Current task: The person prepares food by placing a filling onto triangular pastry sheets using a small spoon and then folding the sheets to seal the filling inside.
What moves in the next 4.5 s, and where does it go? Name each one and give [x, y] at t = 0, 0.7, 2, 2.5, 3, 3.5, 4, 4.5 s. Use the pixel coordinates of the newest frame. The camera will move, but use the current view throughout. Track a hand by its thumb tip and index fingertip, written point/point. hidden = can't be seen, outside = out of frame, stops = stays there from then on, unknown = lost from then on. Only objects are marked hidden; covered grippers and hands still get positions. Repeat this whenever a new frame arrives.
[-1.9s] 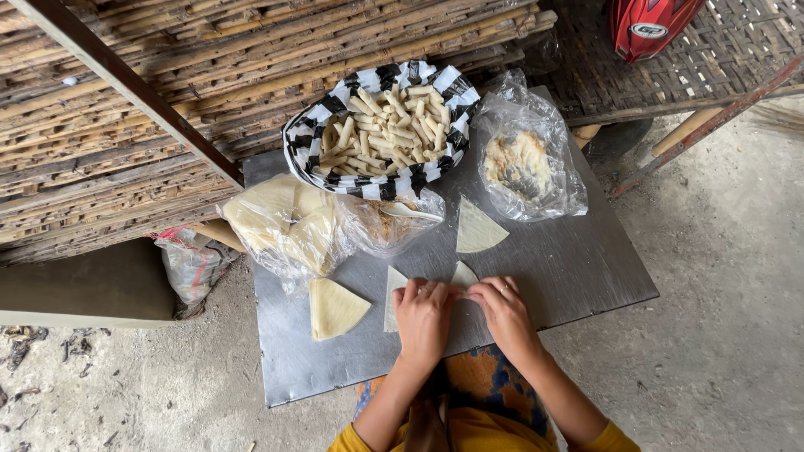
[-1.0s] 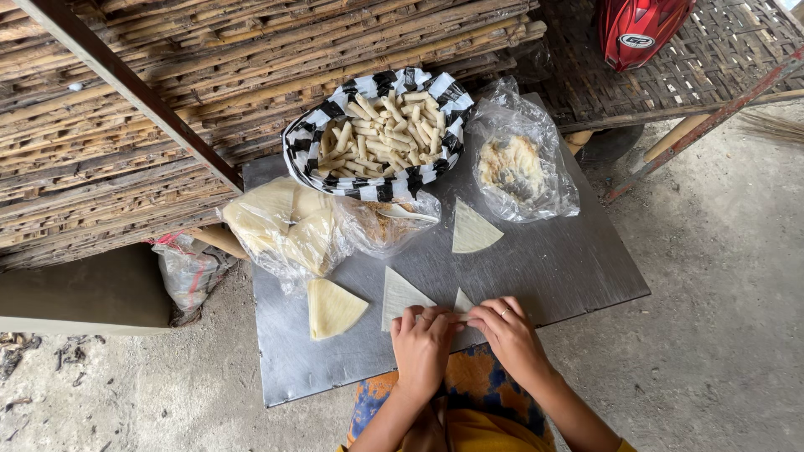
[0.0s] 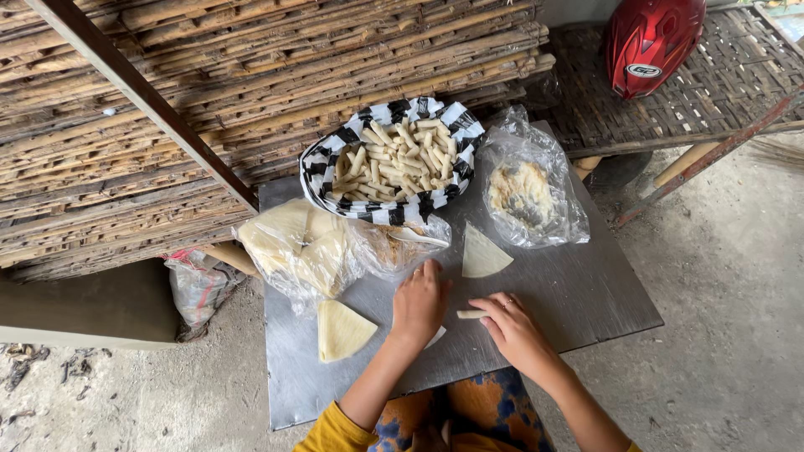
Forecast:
triangular pastry wrapper with filling: [481, 255] [481, 255] [481, 255] [481, 255] [481, 255] [481, 255] [473, 270] [469, 279]
small white spoon: [421, 239] [410, 241] [499, 251] [497, 258] [498, 231] [442, 182] stops
left hand: [448, 281]/[436, 271] [457, 278]/[457, 263] [463, 270]/[454, 264] [463, 272]/[453, 263] [464, 268]/[455, 259] [458, 273]/[454, 262] [454, 284]/[450, 272] [457, 300]/[451, 287]
right hand: [482, 319]/[472, 299] [427, 241]/[434, 228] [526, 257]/[524, 253] [532, 268]/[527, 261] [532, 240]/[533, 235] [460, 196]/[466, 178] [493, 271]/[504, 267] [484, 289]/[486, 278]

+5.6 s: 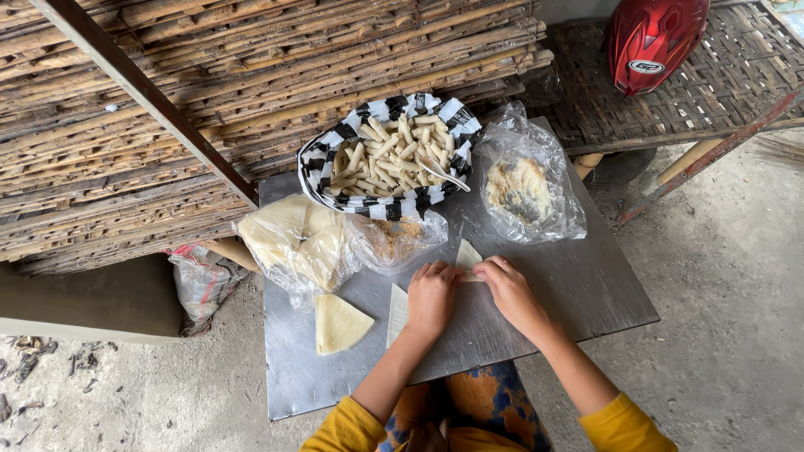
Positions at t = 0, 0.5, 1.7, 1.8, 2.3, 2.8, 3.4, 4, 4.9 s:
triangular pastry wrapper with filling: [469, 269] [468, 272] [463, 270] [467, 269] [461, 208] hidden hidden hidden hidden
stack of triangular pastry sheets: [338, 324] [338, 324] [338, 324] [338, 324] [338, 324] [339, 325] [406, 320] [448, 326] [422, 285]
left hand: [457, 277]/[458, 274] [463, 279]/[454, 277] [447, 308]/[434, 293] [424, 329]/[414, 315] [410, 347]/[392, 327] [332, 336]/[303, 334] [402, 327]/[389, 327] [454, 331]/[455, 317] [411, 282]/[416, 270]
right hand: [476, 280]/[476, 272] [475, 276]/[481, 271] [485, 278]/[468, 244] [493, 273]/[467, 239] [471, 224]/[473, 216] [396, 318]/[393, 312] [410, 339]/[421, 272] [452, 322]/[458, 263] [472, 255]/[477, 238]

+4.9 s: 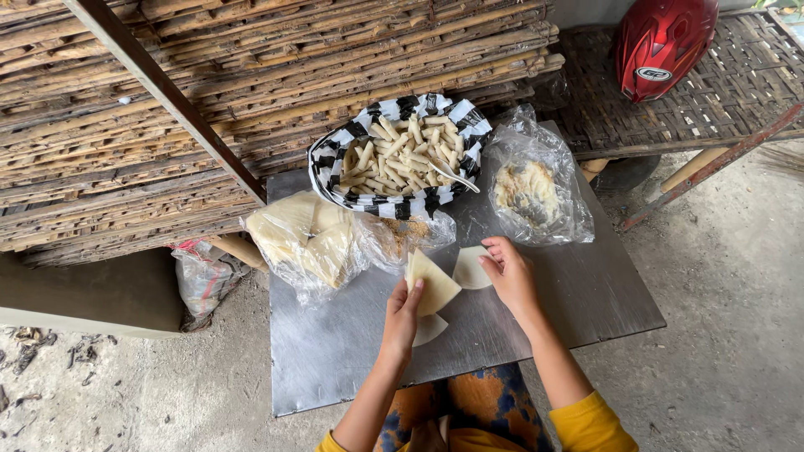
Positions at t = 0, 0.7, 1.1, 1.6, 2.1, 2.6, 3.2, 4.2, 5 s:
stack of triangular pastry sheets: [430, 285] [453, 285] [454, 288] [459, 294] [448, 286] [445, 284] [444, 282] [440, 279] [444, 287]
thin triangular pastry sheet: [472, 267] [478, 241] [453, 223] stops
thin triangular pastry sheet: hidden hidden hidden hidden [518, 329] [515, 337] [515, 334] [489, 274] [484, 255]
left hand: [419, 282]/[424, 270] [427, 275]/[447, 269] [439, 279]/[457, 278] [444, 285]/[458, 292] [428, 277]/[444, 279] [428, 276]/[444, 278] [424, 274]/[440, 279] [419, 272]/[436, 277] [427, 277]/[445, 283]
right hand: [480, 256]/[485, 240] [493, 256]/[504, 234] [467, 277]/[470, 270] [475, 274]/[472, 268] [529, 336]/[527, 328] [520, 345]/[527, 338] [523, 312]/[507, 308] [489, 264]/[505, 247] [461, 282]/[464, 276]

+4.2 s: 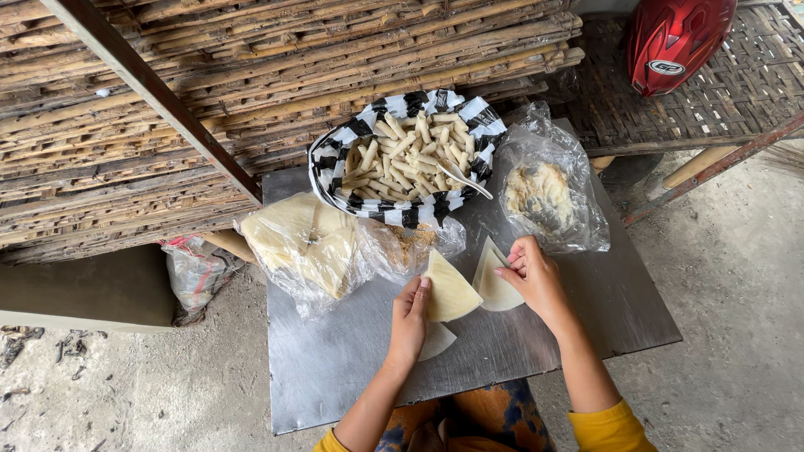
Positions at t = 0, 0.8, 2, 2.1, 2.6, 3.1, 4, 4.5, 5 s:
stack of triangular pastry sheets: [448, 290] [454, 300] [441, 291] [448, 295] [458, 305] [462, 304] [463, 308] [463, 309] [466, 314]
thin triangular pastry sheet: hidden hidden [499, 298] [499, 298] [498, 294] [497, 295] [500, 280] stops
left hand: [425, 281]/[443, 285] [433, 287]/[452, 291] [416, 281]/[433, 291] [424, 284]/[443, 290] [438, 288]/[453, 287] [442, 290]/[462, 292] [443, 294]/[463, 295] [442, 292]/[464, 298] [452, 301]/[466, 306]
right hand: [497, 270]/[514, 253] [470, 294]/[474, 287] [510, 286]/[511, 283] [509, 286]/[512, 282] [508, 286]/[511, 282] [507, 284]/[510, 275] [481, 303]/[483, 298] [484, 303]/[484, 298] [483, 300]/[488, 291]

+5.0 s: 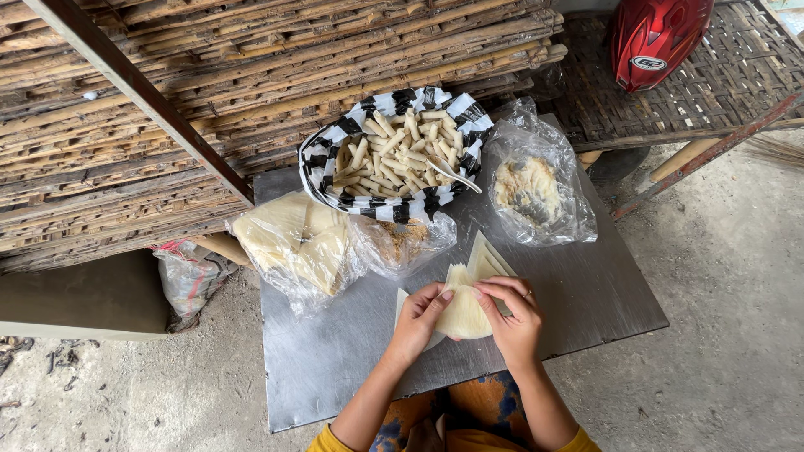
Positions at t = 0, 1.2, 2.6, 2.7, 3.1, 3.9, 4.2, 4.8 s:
stack of triangular pastry sheets: [460, 306] [441, 287] [454, 296] [452, 296] [461, 307] [449, 295] [440, 288] [442, 291]
thin triangular pastry sheet: hidden [496, 309] [496, 290] stops
thin triangular pastry sheet: hidden hidden [483, 299] [485, 301] [477, 317] [494, 349] [500, 328] [504, 328]
left hand: [446, 294]/[460, 299] [417, 276]/[431, 283] [442, 285]/[457, 286] [441, 286]/[457, 284] [454, 296]/[460, 294] [437, 281]/[441, 281] [427, 274]/[432, 272] [429, 277]/[434, 273]
right hand: [476, 292]/[480, 283] [498, 287]/[505, 272] [496, 294]/[499, 288] [498, 295]/[501, 288] [485, 306]/[481, 290] [508, 342]/[501, 339] [503, 315]/[499, 307] [504, 311]/[512, 293]

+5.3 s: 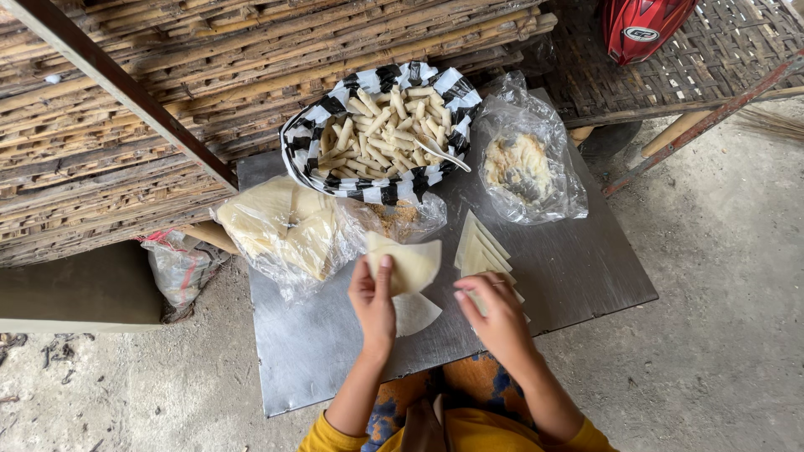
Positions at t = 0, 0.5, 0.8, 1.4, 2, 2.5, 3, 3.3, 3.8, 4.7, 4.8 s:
stack of triangular pastry sheets: [403, 264] [379, 311] [369, 306] stops
thin triangular pastry sheet: [415, 313] [409, 295] [432, 313] [469, 333] [546, 287] [498, 324] [498, 318] [502, 319] stops
left hand: [384, 259]/[391, 262] [367, 302]/[362, 295] [432, 326]/[406, 291] [462, 327]/[459, 331] [412, 319]/[415, 307] [476, 336]/[467, 316] [487, 319]/[474, 305] [487, 320]/[473, 306] [484, 322]/[484, 305] [484, 321]/[479, 310] [484, 322]/[480, 310]
right hand: [455, 296]/[458, 283] [418, 305]/[422, 284] [447, 314]/[439, 295] [466, 316]/[463, 312] [554, 280]/[538, 278] [497, 316]/[501, 297] [494, 315]/[500, 295] [504, 312]/[520, 285] [558, 189]/[540, 167] [557, 190]/[536, 174] [556, 186]/[534, 173]

